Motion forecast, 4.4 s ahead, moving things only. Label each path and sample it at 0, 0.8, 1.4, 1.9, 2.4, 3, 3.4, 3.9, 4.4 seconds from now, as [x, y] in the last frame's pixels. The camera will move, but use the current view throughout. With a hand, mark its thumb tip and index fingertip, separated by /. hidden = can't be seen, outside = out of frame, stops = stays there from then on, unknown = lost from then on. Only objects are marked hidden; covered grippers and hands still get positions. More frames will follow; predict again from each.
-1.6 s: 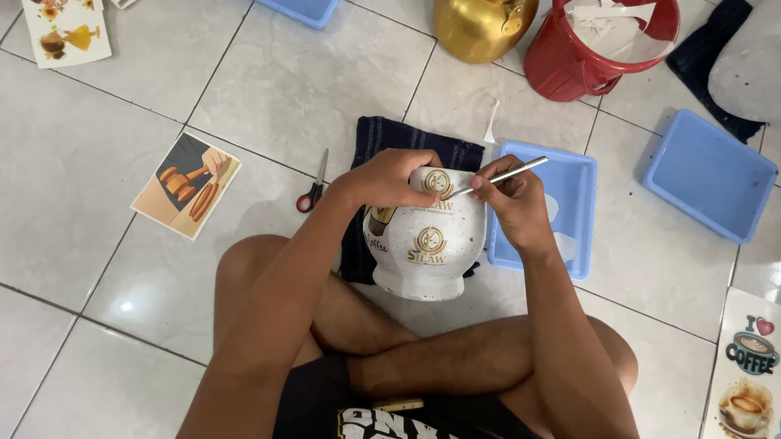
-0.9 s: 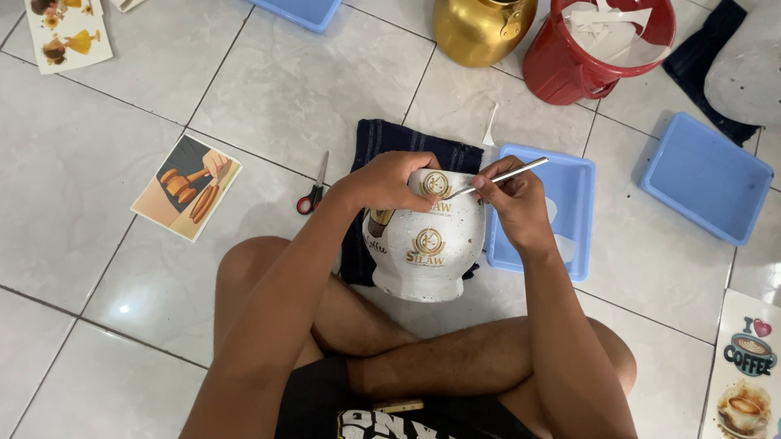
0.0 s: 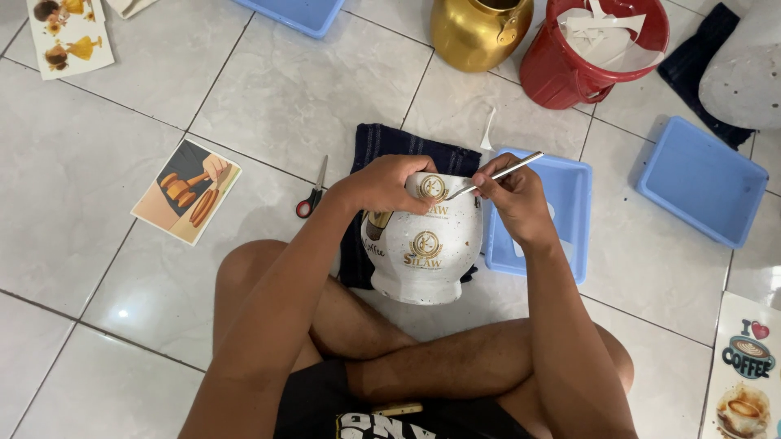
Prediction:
white ceramic vase with gold logos: [422, 238] [424, 239] [424, 239] [426, 240] [432, 243] [427, 246] [430, 243] [432, 239] [440, 238]
slim metal craft knife: [494, 176] [490, 159] [488, 150] [489, 150] [630, 185] [754, 407] [608, 292] [529, 226] [521, 223]
left hand: [430, 212]/[434, 191] [431, 213]/[435, 192] [433, 212]/[436, 191] [436, 215]/[437, 193] [438, 203]/[453, 158] [427, 258]/[444, 190] [434, 263]/[451, 197] [438, 265]/[462, 192] [449, 268]/[462, 200]
right hand: [475, 175]/[484, 177] [467, 168]/[474, 162] [469, 165]/[473, 158] [471, 159]/[475, 155] [612, 171]/[617, 186] [715, 380]/[705, 392] [587, 275]/[575, 281] [522, 211]/[522, 223] [509, 207]/[512, 217]

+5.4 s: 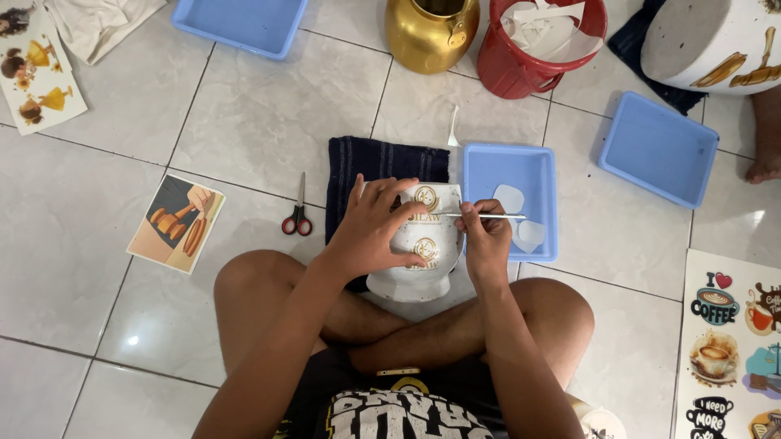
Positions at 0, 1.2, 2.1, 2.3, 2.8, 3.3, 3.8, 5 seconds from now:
slim metal craft knife: [480, 216] [476, 215] [472, 217] [477, 216] [485, 212] [499, 218] [570, 220] [513, 199]
left hand: [424, 266]/[428, 209] [414, 264]/[409, 211] [415, 266]/[411, 209] [417, 268]/[411, 210] [415, 268]/[412, 209] [441, 196]/[432, 187] [487, 109]/[489, 122] [520, 53]/[526, 47]
right hand: [467, 202]/[471, 212] [466, 203]/[470, 214] [453, 204]/[462, 214] [458, 204]/[466, 213] [472, 198]/[475, 208] [499, 204]/[494, 219] [569, 201]/[559, 215] [515, 187]/[501, 198]

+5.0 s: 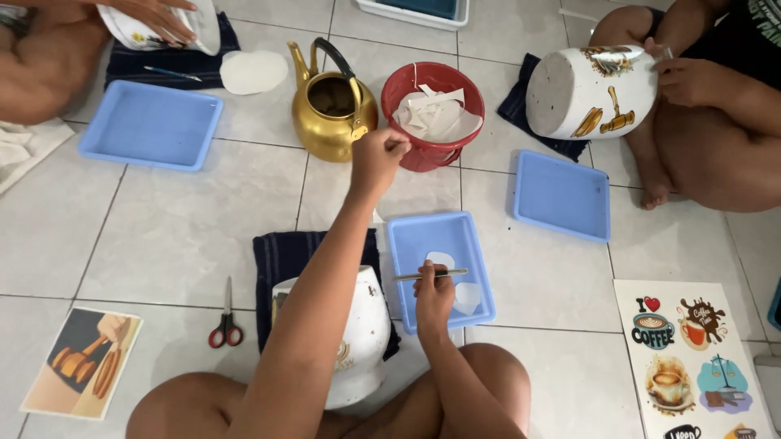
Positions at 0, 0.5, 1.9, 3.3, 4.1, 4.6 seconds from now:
slim metal craft knife: [431, 274] [438, 294] [440, 345] [361, 358] [354, 364] [349, 365]
left hand: [406, 145]/[409, 140] [272, 304]/[280, 290] [333, 415]/[321, 352] [326, 388]/[329, 313] stops
right hand: [430, 262]/[420, 274] [439, 283]/[427, 293] [431, 335]/[426, 333] [358, 358]/[352, 337] [349, 363]/[344, 342] [345, 362]/[340, 343]

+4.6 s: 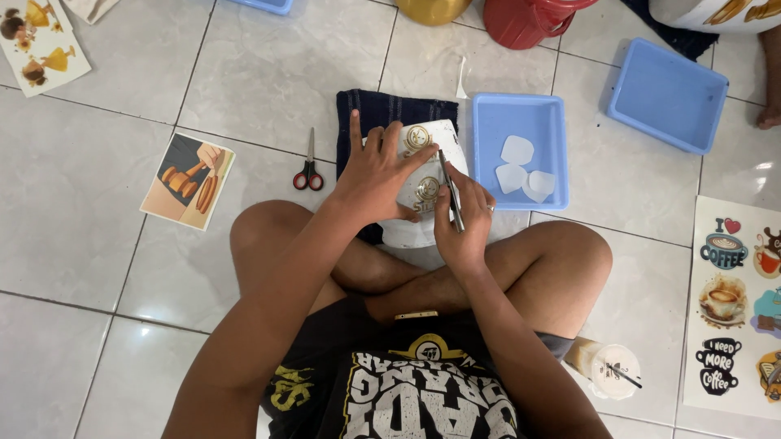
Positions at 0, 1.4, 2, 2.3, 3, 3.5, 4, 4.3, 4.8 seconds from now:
slim metal craft knife: [450, 190] [439, 197] [452, 198] [452, 197] [450, 194] [452, 192] [447, 194] [441, 197] [438, 200]
right hand: [445, 188]/[445, 167] [431, 197]/[437, 173] [452, 196]/[448, 174] [452, 195]/[448, 172] [445, 193]/[443, 173] [447, 191]/[445, 172] [442, 193]/[442, 173] [432, 196]/[437, 176] [432, 201]/[437, 182]

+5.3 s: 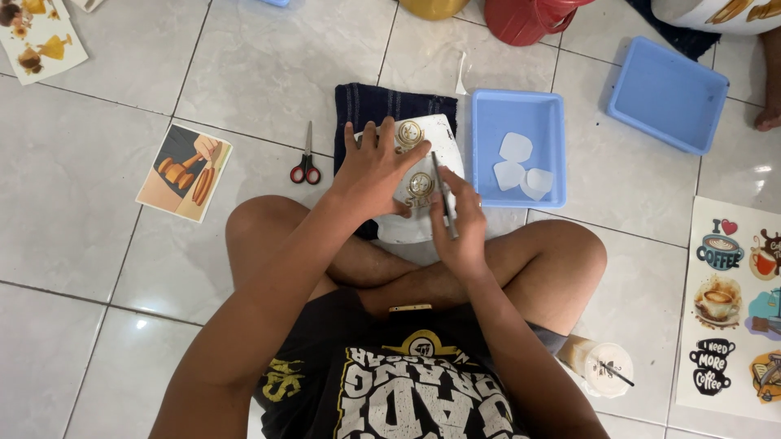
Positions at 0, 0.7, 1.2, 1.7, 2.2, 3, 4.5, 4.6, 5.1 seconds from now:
slim metal craft knife: [443, 194] [480, 149] [473, 149] stops
left hand: [406, 216]/[432, 139] [397, 218]/[422, 145] [397, 219]/[418, 145] [396, 221]/[419, 144] [396, 221]/[419, 144] [398, 216]/[419, 155] stops
right hand: [438, 196]/[440, 172] [459, 134]/[462, 145] [446, 136]/[451, 149] stops

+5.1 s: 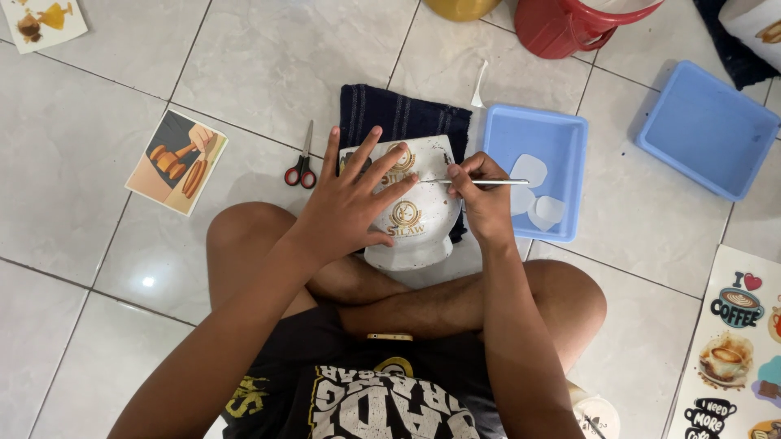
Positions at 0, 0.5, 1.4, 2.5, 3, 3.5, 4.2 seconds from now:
slim metal craft knife: [475, 182] [486, 179] [481, 176] [477, 187] [478, 185] [616, 174] [587, 154]
left hand: [390, 249]/[412, 182] [390, 248]/[411, 183] [392, 246]/[412, 188] [424, 164]/[423, 132] [430, 163]/[431, 140] [452, 117]/[454, 119] [558, 15]/[559, 29]
right hand: [448, 165]/[459, 178] [462, 161]/[470, 176] [454, 160]/[463, 173] [458, 169]/[461, 182] [461, 168]/[463, 182] [621, 151]/[608, 169] [583, 134]/[574, 147]

